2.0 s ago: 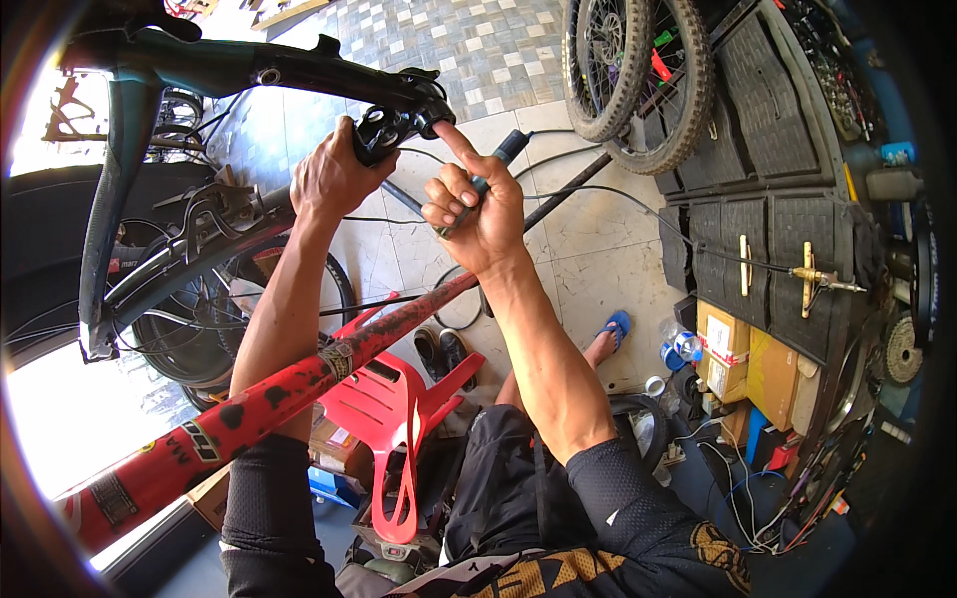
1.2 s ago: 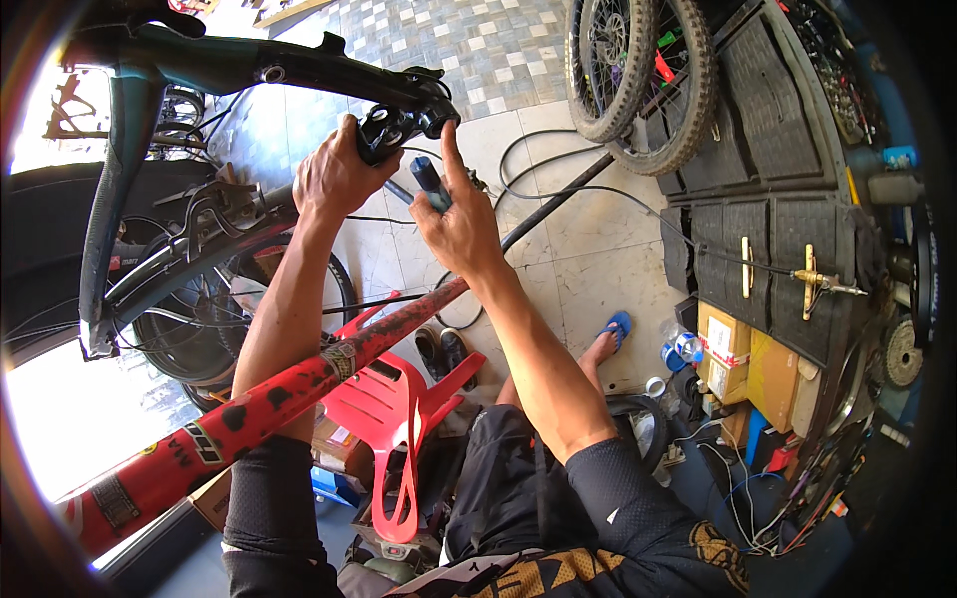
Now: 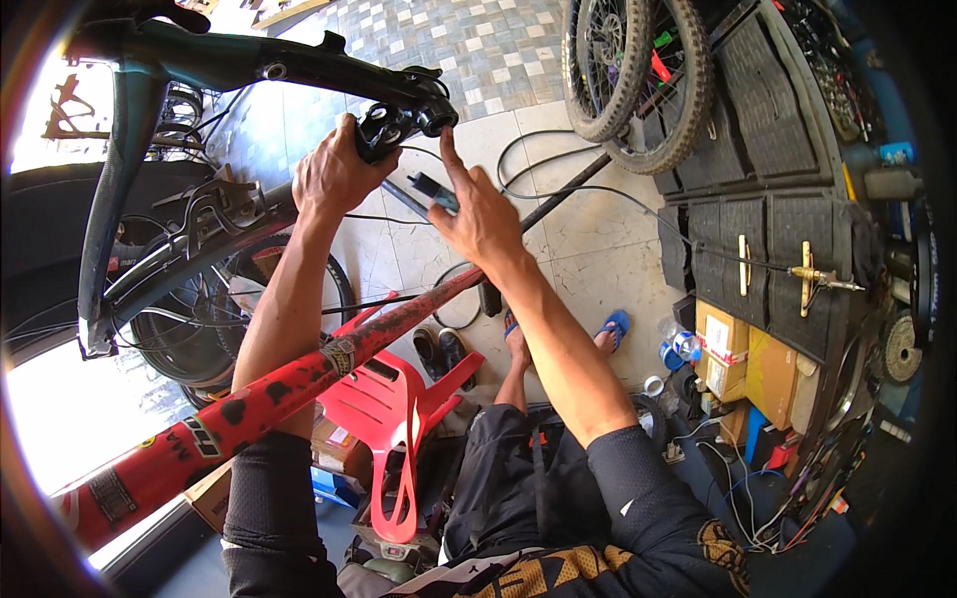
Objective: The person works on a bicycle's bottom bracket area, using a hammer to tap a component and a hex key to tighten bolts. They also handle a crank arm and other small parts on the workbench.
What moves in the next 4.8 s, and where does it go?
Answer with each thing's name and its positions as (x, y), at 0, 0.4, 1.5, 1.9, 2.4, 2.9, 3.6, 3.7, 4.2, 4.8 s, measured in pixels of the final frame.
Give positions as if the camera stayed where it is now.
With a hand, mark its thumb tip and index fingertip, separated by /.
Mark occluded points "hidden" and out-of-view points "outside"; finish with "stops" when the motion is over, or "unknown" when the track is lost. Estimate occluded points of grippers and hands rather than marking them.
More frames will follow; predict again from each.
small blue tube with black cap: (438, 193) (488, 178) (863, 383) hidden hidden hidden hidden hidden hidden hidden
small thin dark ring: hidden hidden hidden (855, 356) (795, 294) (548, 151) (456, 131) stops
dark bicycle frame: (239, 224) (241, 224) (258, 213) (258, 213) (258, 213) (258, 213) (268, 221) stops
left hand: (395, 152)/(356, 136) (396, 154)/(356, 134) (309, 270)/(293, 235) (421, 353)/(414, 339) (430, 385)/(420, 377) (389, 194)/(350, 147) (436, 148)/(389, 107) stops
right hand: (431, 205)/(446, 126) (462, 166)/(454, 122) (855, 387)/(863, 387) (850, 347)/(854, 345) (874, 342)/(875, 342) (552, 155)/(557, 146) (462, 137)/(469, 126) (459, 134)/(466, 125) (455, 130)/(469, 125) (459, 133)/(447, 81)

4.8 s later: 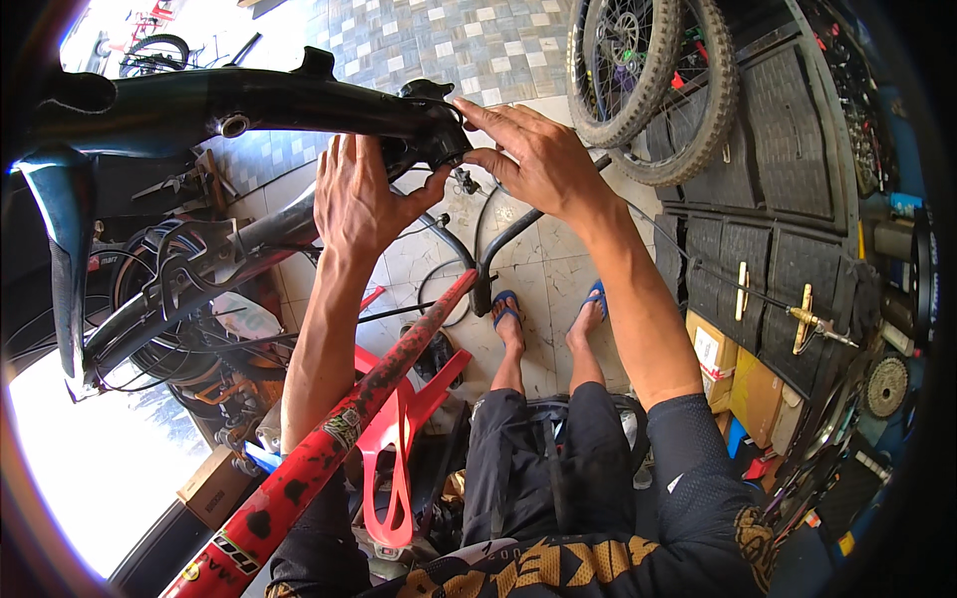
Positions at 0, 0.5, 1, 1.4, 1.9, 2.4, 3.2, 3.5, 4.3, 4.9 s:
right hand: (465, 157)/(456, 95) (471, 154)/(458, 104) (473, 202)/(488, 140) (456, 226)/(459, 157) (446, 232)/(452, 155) (424, 218)/(439, 158) (445, 240)/(466, 162) (443, 239)/(466, 161) (463, 203)/(476, 160) (454, 151)/(453, 133)

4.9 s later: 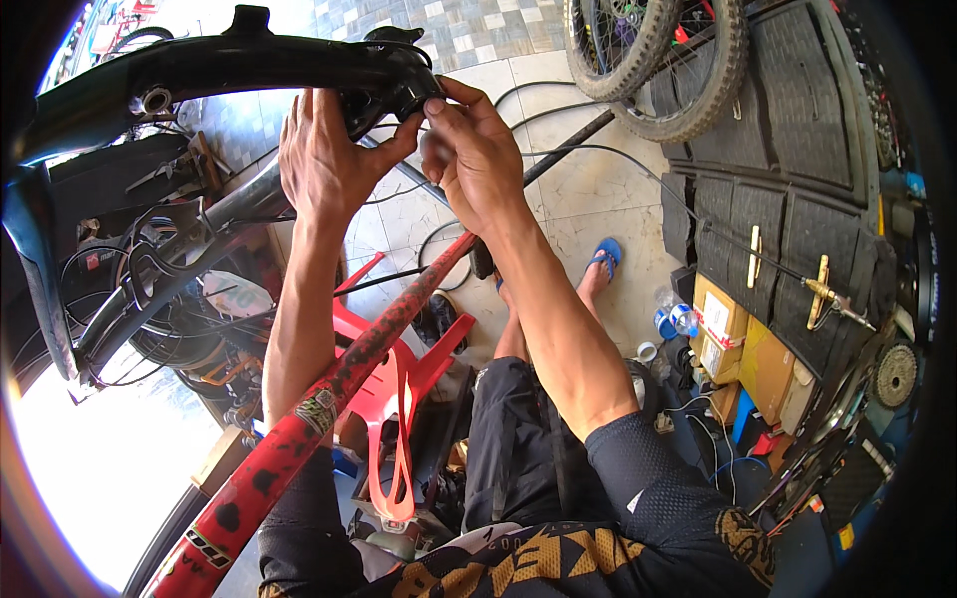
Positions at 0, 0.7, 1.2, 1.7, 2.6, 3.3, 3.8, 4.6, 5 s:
right hand: (430, 103)/(432, 85) (433, 97)/(435, 84) (423, 108)/(433, 85) (430, 124)/(437, 88) (446, 110)/(451, 108) (438, 116)/(436, 114) (431, 120)/(425, 125) (447, 109)/(429, 114) (441, 98)/(425, 106)

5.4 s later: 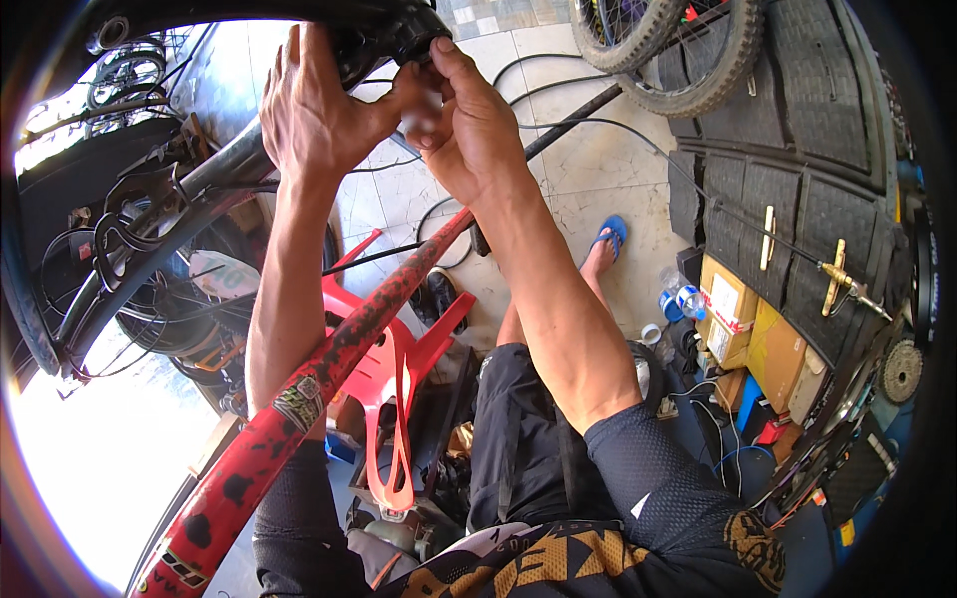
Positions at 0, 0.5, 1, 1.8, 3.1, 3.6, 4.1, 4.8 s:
left hand: (398, 67)/(346, 17) (403, 69)/(345, 18) (402, 65)/(341, 14) (398, 47)/outside (403, 51)/outside (385, 60)/outside (383, 67)/(334, 1) (373, 69)/(324, 3)
right hand: (446, 38)/(428, 63) (442, 40)/(425, 56) (437, 36)/(424, 55) (431, 29)/(423, 24) (427, 34)/(429, 27) (448, 46)/(456, 5) (419, 44)/(455, 3) (438, 33)/(441, 5)

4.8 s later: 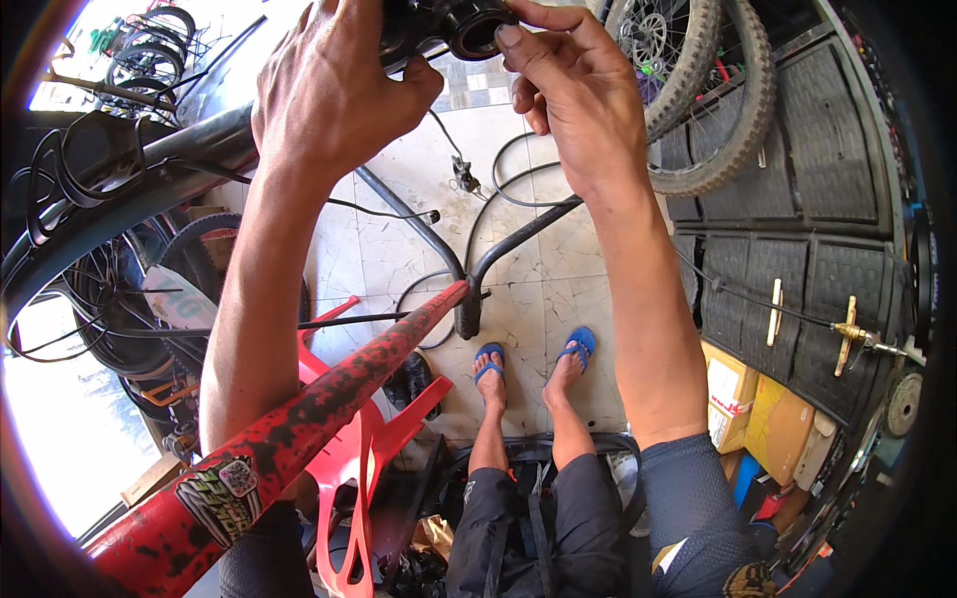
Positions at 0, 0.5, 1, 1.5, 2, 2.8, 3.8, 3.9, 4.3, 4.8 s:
right hand: (495, 37)/(498, 14) (518, 147)/(521, 65) (474, 160)/(519, 45) (419, 186)/(480, 78) (568, 140)/(504, 51) (489, 159)/(519, 53) (503, 139)/(504, 36) (498, 143)/(487, 40) (502, 144)/(479, 45) (486, 159)/(507, 49)

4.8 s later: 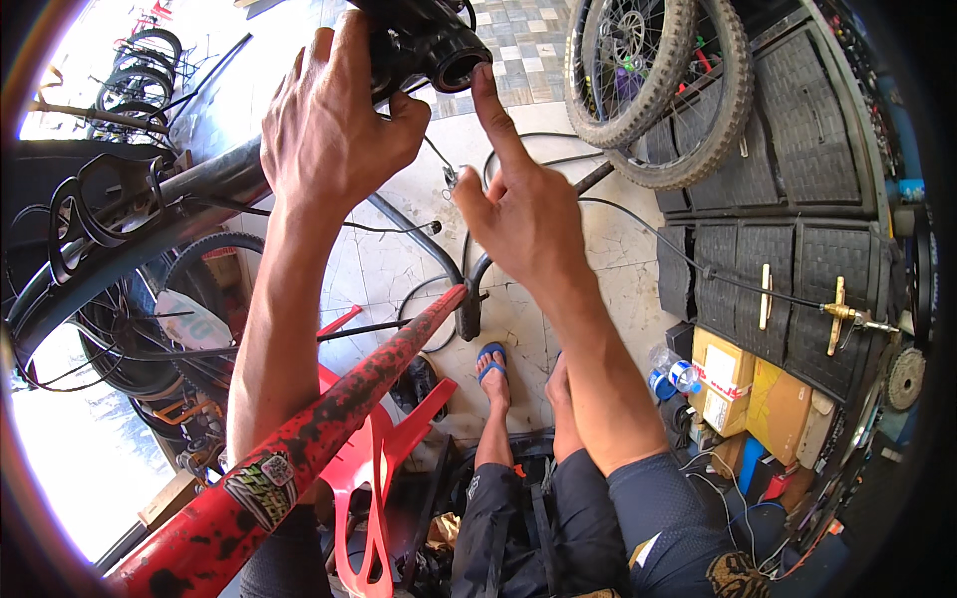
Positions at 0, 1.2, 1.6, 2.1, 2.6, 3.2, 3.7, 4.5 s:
dark bicycle frame: (191, 197) (190, 196) (190, 191) (188, 196) (181, 206) (130, 240) (139, 211) (165, 200)
left hand: (386, 96)/(357, 8) (387, 98)/(356, 12) (388, 101)/(361, 21) (352, 116)/(324, 52) (294, 149)/(269, 85) (290, 185)/(262, 113) (338, 169)/(289, 114) (368, 143)/(318, 107)
right hand: (473, 175)/(485, 72) (458, 93)/(464, 25) (481, 78)/(480, 65) (702, 333)/(726, 305) unknown

